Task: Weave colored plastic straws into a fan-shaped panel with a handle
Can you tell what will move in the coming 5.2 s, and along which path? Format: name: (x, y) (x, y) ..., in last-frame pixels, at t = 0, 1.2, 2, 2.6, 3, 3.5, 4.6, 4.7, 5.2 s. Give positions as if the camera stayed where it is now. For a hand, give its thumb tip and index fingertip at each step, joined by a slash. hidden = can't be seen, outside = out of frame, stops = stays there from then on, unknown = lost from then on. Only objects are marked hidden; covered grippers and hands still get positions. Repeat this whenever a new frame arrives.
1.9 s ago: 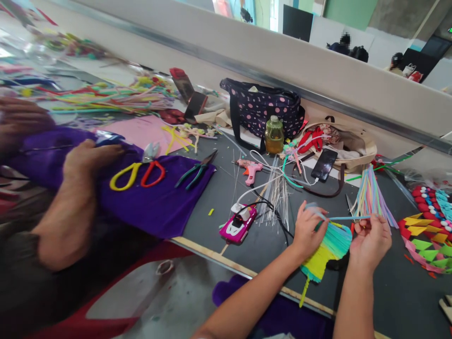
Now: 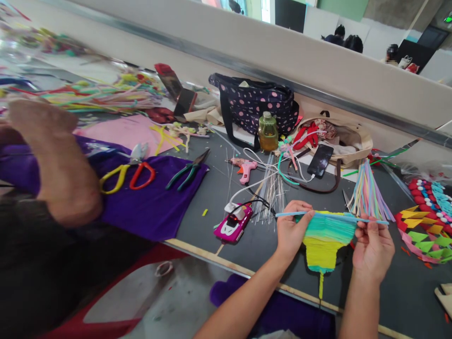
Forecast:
yellow, green and blue woven fan panel: (325, 241) (327, 243) (329, 237) (320, 223) (324, 229) (327, 231) stops
light blue straw: (333, 216) (334, 216) (339, 213) (336, 203) (336, 204) (336, 205) (335, 207) (334, 207) (337, 210)
left hand: (314, 211)/(312, 217) (317, 215)/(315, 222) (308, 209)/(305, 212) (310, 191)/(305, 193) (312, 194)/(307, 196) (312, 197)/(307, 197) (311, 198)/(305, 200) stops
right hand: (369, 219)/(370, 220) (354, 216)/(353, 214) (364, 217)/(364, 219) (358, 211)/(358, 213) (361, 214)/(360, 215) (365, 215)/(363, 219) (364, 215)/(364, 216) (364, 216)/(363, 215) (366, 217)/(366, 218)

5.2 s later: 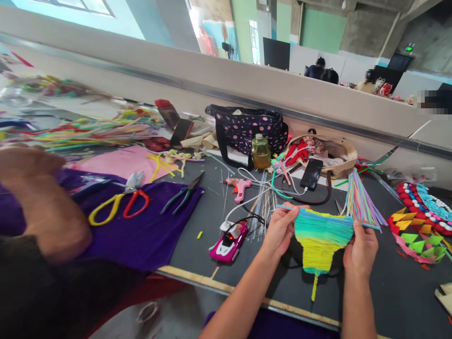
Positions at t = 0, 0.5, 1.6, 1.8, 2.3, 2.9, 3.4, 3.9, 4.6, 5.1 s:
yellow, green and blue woven fan panel: (320, 242) (321, 243) (322, 242) (324, 241) (331, 246) (327, 257) (323, 256) (322, 258) stops
light blue straw: (328, 217) (329, 218) (330, 218) (331, 218) (341, 222) (339, 228) (336, 227) (336, 229) (338, 236) (337, 234)
left hand: (301, 210)/(295, 212) (299, 210)/(295, 214) (292, 207)/(290, 211) (282, 204)/(278, 198) (320, 222)/(328, 211) (335, 229)/(339, 231) (332, 230)/(335, 232) (333, 232)/(334, 236) (337, 240)/(336, 245) (334, 237)/(334, 240)
right hand: (356, 221)/(357, 223) (358, 223)/(360, 223) (361, 225)/(363, 227) (360, 222)/(363, 222) (356, 226)/(358, 230) (355, 230)/(356, 234) (350, 228)/(349, 229) (353, 231)/(351, 229) (347, 229)/(349, 220) (342, 238)/(340, 233)

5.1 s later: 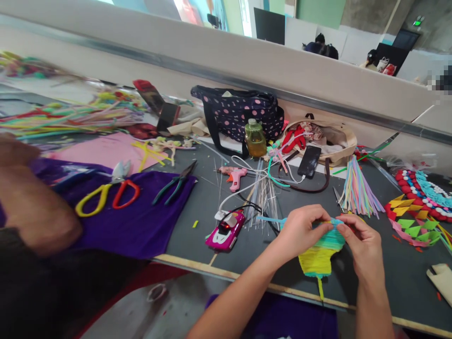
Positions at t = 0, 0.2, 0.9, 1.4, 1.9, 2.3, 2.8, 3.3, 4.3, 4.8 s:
light blue straw: (333, 222) (333, 223) (330, 223) (329, 223) (328, 223) (329, 224) (327, 222) (329, 220) (323, 222) (325, 219)
left hand: (331, 225)/(330, 228) (329, 226)/(330, 226) (325, 228)/(325, 227) (327, 232)/(328, 218) (317, 230)/(327, 219) (315, 236)/(327, 221) (317, 226)/(321, 226) (325, 224)/(322, 227) (321, 217)/(315, 223) (321, 215)/(316, 212)
right hand: (338, 226)/(337, 221) (338, 224)/(337, 220) (332, 226)/(335, 222) (331, 224)/(334, 219) (331, 224)/(334, 220) (329, 224)/(333, 218) (332, 222)/(335, 216) (333, 220)/(333, 215) (330, 225)/(327, 223) (332, 224)/(330, 221)

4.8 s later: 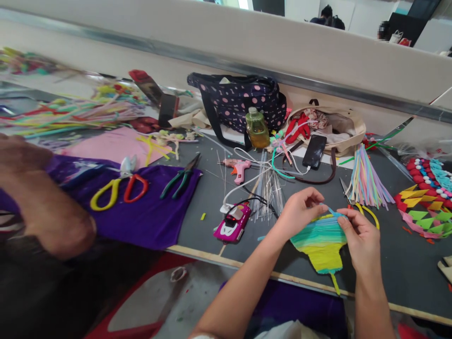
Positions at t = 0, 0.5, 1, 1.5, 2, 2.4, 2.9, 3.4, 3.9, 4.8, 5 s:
left hand: (327, 208)/(322, 205) (329, 213)/(331, 214) (331, 216)/(333, 214) (329, 215)/(331, 217) (323, 215)/(329, 209) (318, 222)/(328, 202) (316, 221)/(328, 206) (321, 226)/(328, 208) (319, 215)/(326, 214) (321, 213)/(326, 214) (318, 209)/(323, 209)

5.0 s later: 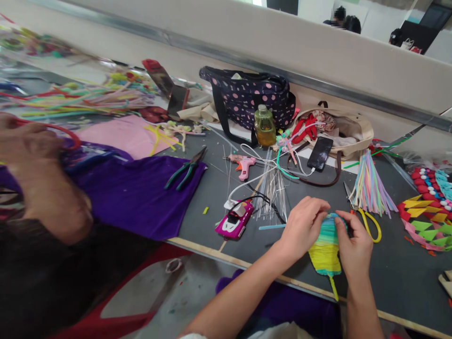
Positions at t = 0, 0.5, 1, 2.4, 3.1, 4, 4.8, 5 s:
left hand: (324, 212)/(330, 213) (323, 210)/(327, 208) (331, 220)/(333, 220) (327, 216)/(332, 204) (330, 224)/(329, 204) (324, 225)/(330, 206) (326, 224)/(334, 215) (322, 226)/(334, 211)

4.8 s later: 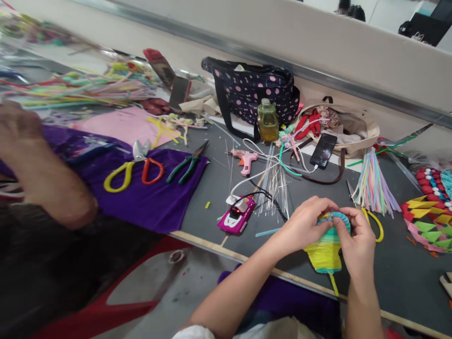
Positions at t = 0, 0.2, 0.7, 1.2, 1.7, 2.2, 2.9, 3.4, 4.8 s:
yellow, green and blue woven fan panel: (326, 244) (325, 244) (327, 244) (328, 244) (331, 243) (331, 243) (332, 235) (318, 232) (324, 234)
light blue straw: (335, 216) (332, 217) (336, 217) (336, 216) (341, 214) (338, 213) (322, 209) (326, 206) (358, 201)
left hand: (330, 223)/(338, 214) (326, 224)/(338, 209) (323, 224)/(340, 206) (328, 221)/(340, 207) (338, 219)/(341, 214) (334, 213)/(338, 216) (325, 231)/(337, 226) (314, 210)/(313, 209) (338, 221)/(336, 214)
right hand: (337, 218)/(340, 212) (337, 218)/(339, 212) (335, 220)/(339, 207) (336, 219)/(341, 205) (341, 216)/(347, 206) (342, 217)/(345, 213) (351, 213)/(354, 211) (345, 209)/(347, 209) unknown

